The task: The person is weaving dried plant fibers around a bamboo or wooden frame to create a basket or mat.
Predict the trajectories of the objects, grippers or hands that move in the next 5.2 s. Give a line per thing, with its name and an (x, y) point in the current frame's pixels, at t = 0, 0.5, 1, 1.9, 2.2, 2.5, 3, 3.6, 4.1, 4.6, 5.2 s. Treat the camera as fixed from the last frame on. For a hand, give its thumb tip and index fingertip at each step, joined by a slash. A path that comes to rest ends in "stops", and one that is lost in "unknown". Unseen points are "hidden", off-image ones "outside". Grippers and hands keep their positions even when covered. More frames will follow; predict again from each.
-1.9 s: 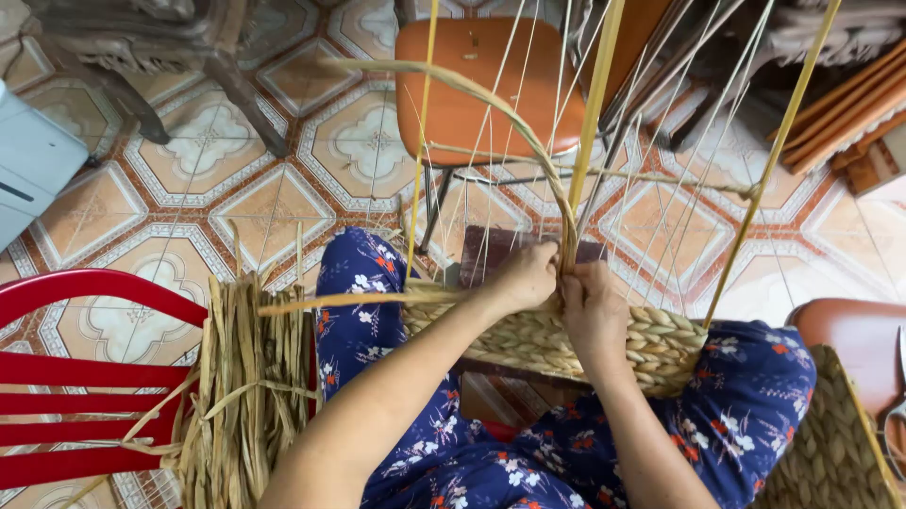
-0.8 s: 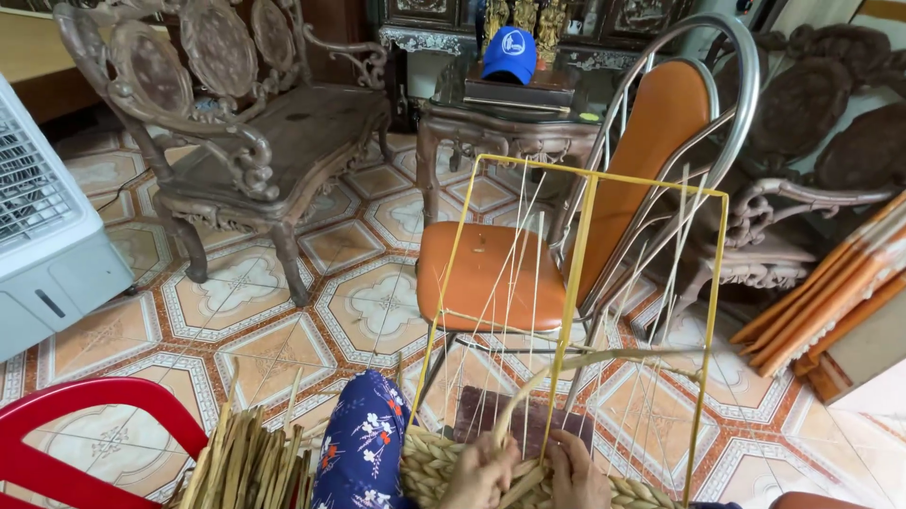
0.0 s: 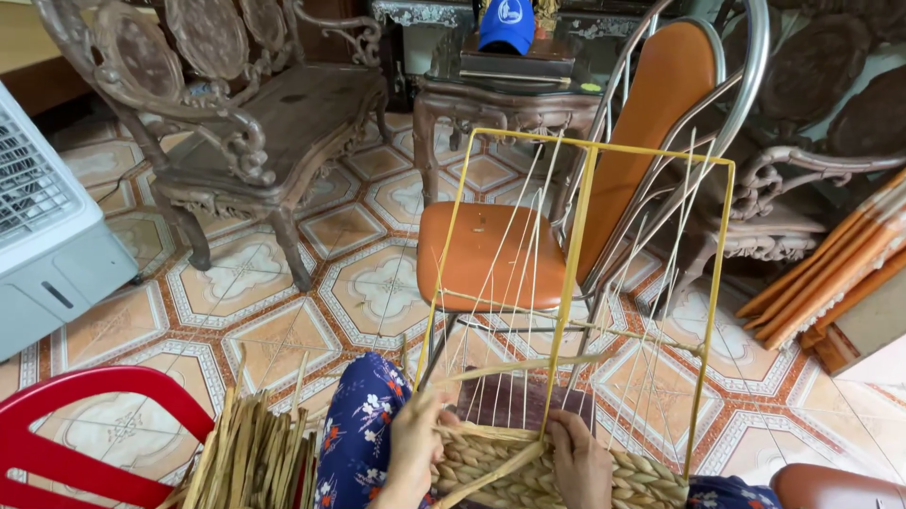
basket frame with partly woven fiber panel: (531, 478) (535, 475) (539, 469) (520, 479) (516, 476) (520, 484) (518, 486) (515, 482) (516, 486) (518, 486) (502, 481)
long pale dried fiber strand: (481, 372) (349, 381) (347, 409) (342, 492) (342, 492) (342, 492) (353, 455) (414, 352) (377, 400) (436, 460) (321, 460)
shorter orange-tan dried fiber strand: (493, 475) (493, 475) (500, 439) (514, 352) (403, 323) (368, 368) (368, 372) (368, 372) (368, 372) (460, 429) (341, 435)
left hand: (453, 403)/(463, 404) (294, 370)/(340, 370) (508, 483)/(510, 421) (527, 405)/(520, 399) (507, 416)/(513, 395) (484, 440)/(476, 419) (482, 430)/(490, 421) (498, 413)/(494, 415) (509, 432)/(516, 427) (457, 432)/(447, 436) (460, 425)/(469, 410)
right hand: (557, 425)/(555, 413) (557, 424)/(558, 414) (569, 422)/(566, 405) (532, 432)/(530, 418) (528, 430)/(525, 427) (523, 422)/(528, 414) (502, 446)/(504, 429) (514, 425)/(514, 417) (507, 438)/(506, 412) (506, 421)/(510, 419) (487, 437)/(491, 415)

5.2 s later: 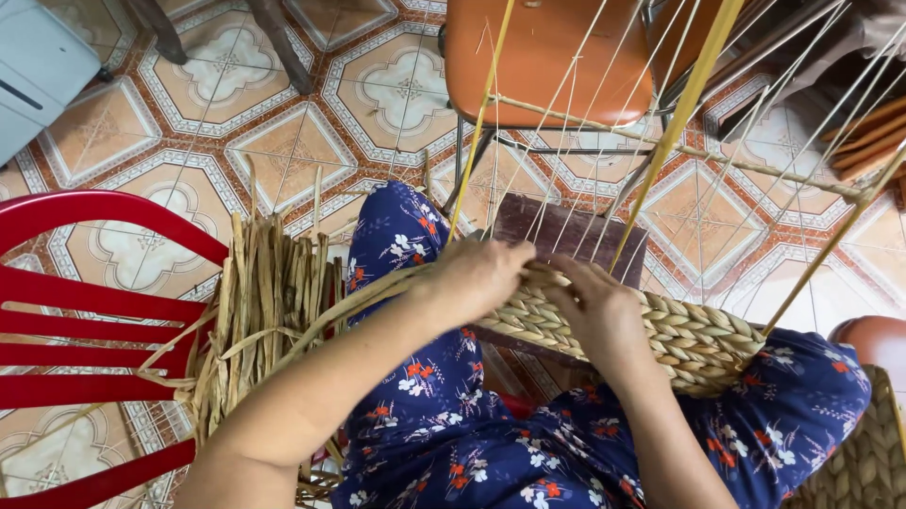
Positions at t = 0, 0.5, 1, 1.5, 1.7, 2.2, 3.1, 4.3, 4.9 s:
basket frame with partly woven fiber panel: (566, 328) (570, 330) (572, 325) (574, 327) (579, 331) (574, 333) (578, 332) (572, 325) (598, 323)
long pale dried fiber strand: (361, 301) (357, 246) (357, 246) (371, 325) (380, 316) (370, 269) (515, 334) (315, 338) (323, 319)
shorter orange-tan dried fiber strand: (382, 283) (512, 122) (649, 143) (430, 206) (479, 294) stops
left hand: (516, 268)/(526, 252) (548, 249)/(541, 245) (565, 245)/(556, 246) (505, 253)/(497, 251) (508, 267)/(516, 247) (528, 251)/(533, 243) (519, 217)/(545, 236) (474, 249)/(446, 222) (459, 204)/(448, 213)
right hand: (555, 284)/(560, 259) (563, 252)/(563, 247) (576, 254)/(578, 248) (559, 257)/(562, 256) (560, 257)/(567, 249) (532, 267)/(537, 263) (554, 248)/(549, 238) (571, 259)/(570, 248) (788, 308)/(816, 271)

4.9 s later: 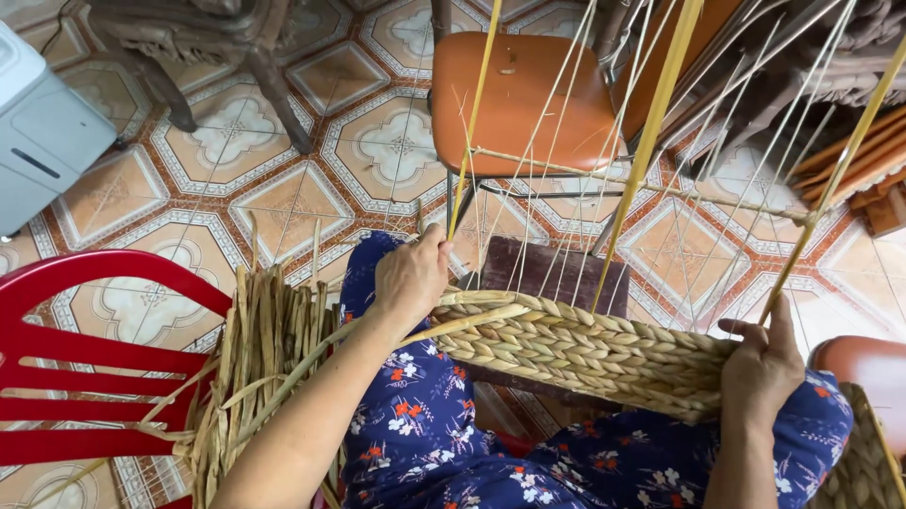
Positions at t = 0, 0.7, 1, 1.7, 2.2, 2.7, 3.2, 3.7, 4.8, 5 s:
basket frame with partly woven fiber panel: (583, 351) (593, 354) (567, 356) (599, 354) (603, 354) (611, 356) (605, 355) (574, 357) (602, 350) (599, 350)
long pale dried fiber strand: (326, 344) (326, 344) (335, 339) (309, 333) (413, 317) (494, 305) (466, 321) (325, 324) (551, 282) (411, 232)
shorter orange-tan dried fiber strand: (460, 324) (460, 324) (376, 353) (423, 279) (459, 222) (472, 196) (345, 285) (352, 291) stops
left hand: (448, 242)/(439, 251) (453, 263)/(438, 255) (491, 315)/(493, 287) (492, 282)/(482, 264) (496, 275)/(492, 283) (503, 278)/(498, 281) (471, 270)/(462, 264) (476, 290)/(487, 270) (499, 285)/(504, 280) (465, 278)/(446, 228)
right hand: (759, 330)/(779, 294) (800, 332)/(826, 305) (552, 300)/(557, 270) (512, 287)/(517, 277) (515, 283)/(520, 276) (526, 272)/(524, 267) (515, 275)/(518, 271) (527, 267)/(524, 263) (512, 280)/(508, 273) (493, 282)/(495, 268)

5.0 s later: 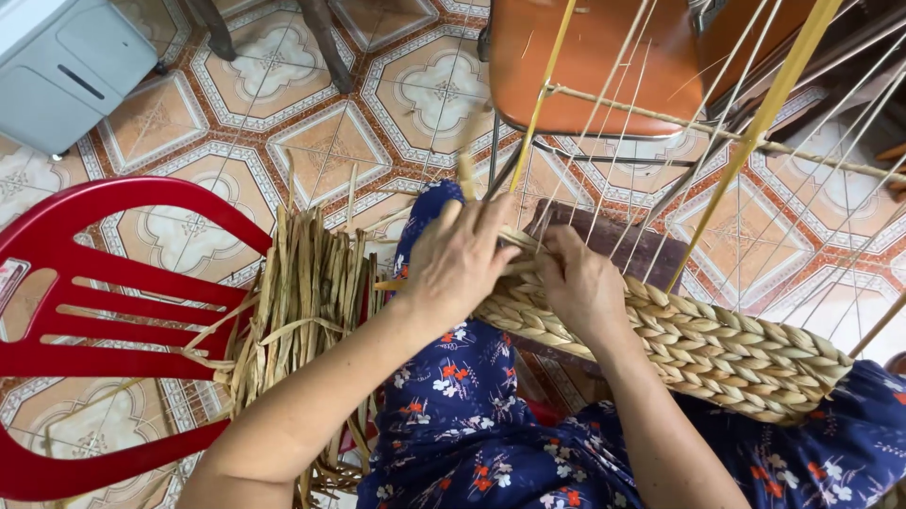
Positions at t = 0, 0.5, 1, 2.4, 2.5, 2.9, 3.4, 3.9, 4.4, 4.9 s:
basket frame with partly woven fiber panel: (658, 339) (663, 343) (657, 338) (651, 336) (660, 335) (653, 341) (650, 335) (646, 333) (641, 332) (675, 331)
long pale dried fiber strand: (470, 191) (414, 140) (347, 191) (366, 248) (364, 249) (416, 117) (524, 119) (545, 122) (376, 210) (393, 166)
shorter orange-tan dried fiber strand: (389, 284) (389, 284) (478, 151) (427, 224) (425, 223) (435, 242) (449, 266) (449, 266) (449, 266) (456, 282)
left hand: (518, 247)/(505, 191) (513, 287)/(513, 240) (544, 258)/(519, 225) (490, 279)/(493, 246) (479, 257)/(486, 245) (501, 232)/(488, 222) (484, 208)/(495, 194) (497, 202)/(485, 196) (399, 222)/(404, 214) (446, 313)/(456, 280)
right hand: (544, 253)/(547, 239) (548, 243)/(556, 241) (533, 251)/(536, 237) (520, 234)/(520, 224) (532, 228)/(531, 216) (506, 244)/(507, 228) (516, 220)/(531, 207) (511, 225)/(511, 217) (503, 211)/(502, 195) (457, 224)/(471, 211)

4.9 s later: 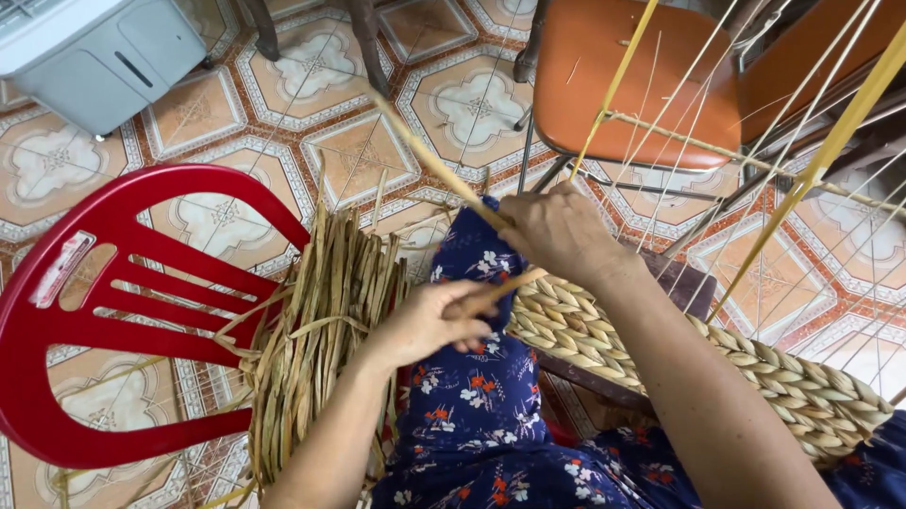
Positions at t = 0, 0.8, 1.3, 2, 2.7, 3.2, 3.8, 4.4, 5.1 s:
basket frame with partly woven fiber panel: (715, 368) (721, 372) (723, 376) (696, 375) (691, 379) (698, 379) (726, 387) (706, 381) (721, 389)
long pale dried fiber strand: (446, 173) (466, 125) (459, 168) (474, 155) (575, 278) (706, 295) (599, 290) (585, 291) (597, 303)
shorter orange-tan dried fiber strand: (495, 293) (486, 258) (544, 195) (586, 253) (552, 295) (561, 282) (564, 285) (587, 251) (593, 276)
left hand: (480, 322)/(493, 291) (527, 264)/(528, 258) (525, 236)/(532, 238) (543, 260)/(548, 265) (549, 262)/(552, 251) (553, 251)/(561, 250) (564, 247)/(568, 248) (578, 257)/(582, 259) (576, 249)/(579, 233)
right hand: (502, 236)/(516, 225) (518, 218)/(529, 206) (533, 244)/(532, 226) (572, 253)/(580, 244) (575, 297)/(571, 268) (578, 274)/(581, 252) (598, 309)/(615, 283) (587, 283)/(590, 272) (615, 285)/(621, 281)

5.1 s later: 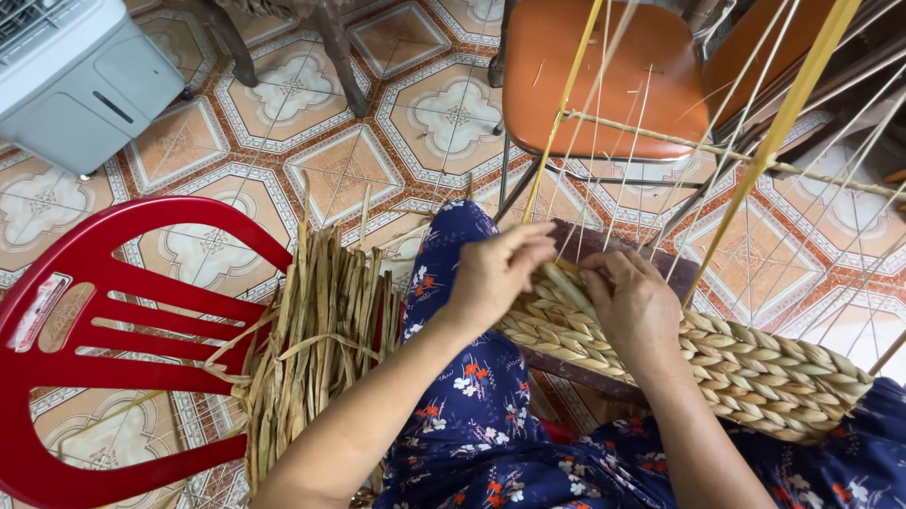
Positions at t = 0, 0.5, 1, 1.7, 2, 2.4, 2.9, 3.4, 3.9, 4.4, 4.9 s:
basket frame with partly woven fiber panel: (694, 361) (720, 366) (697, 357) (696, 361) (695, 362) (601, 329) (611, 332) (621, 335) (622, 343) (656, 352) (657, 350)
long pale dried fiber strand: (569, 290) (597, 269) (559, 350) (594, 339) stops
long tan dried fiber strand: hidden hidden hidden hidden hidden hidden (326, 290) (317, 235) (604, 220) (669, 260) hidden
left hand: (544, 239)/(546, 224) (566, 275)/(570, 266) (557, 249)/(568, 250) (535, 253)/(527, 242) (538, 253)/(534, 238) (390, 247)/(387, 239) (376, 279)/(363, 287) (315, 201)/(325, 206) (577, 220)/(590, 199) (538, 257)/(537, 246) (551, 254)/(543, 249)
right hand: (587, 271)/(593, 267) (605, 273)/(616, 267) (594, 319)/(589, 314) (589, 277)/(601, 278) (590, 280)/(602, 282) (590, 271)/(601, 275) (593, 274)/(602, 276) (596, 275)/(606, 278) (618, 278)/(633, 239) (864, 316)/(851, 305) unknown

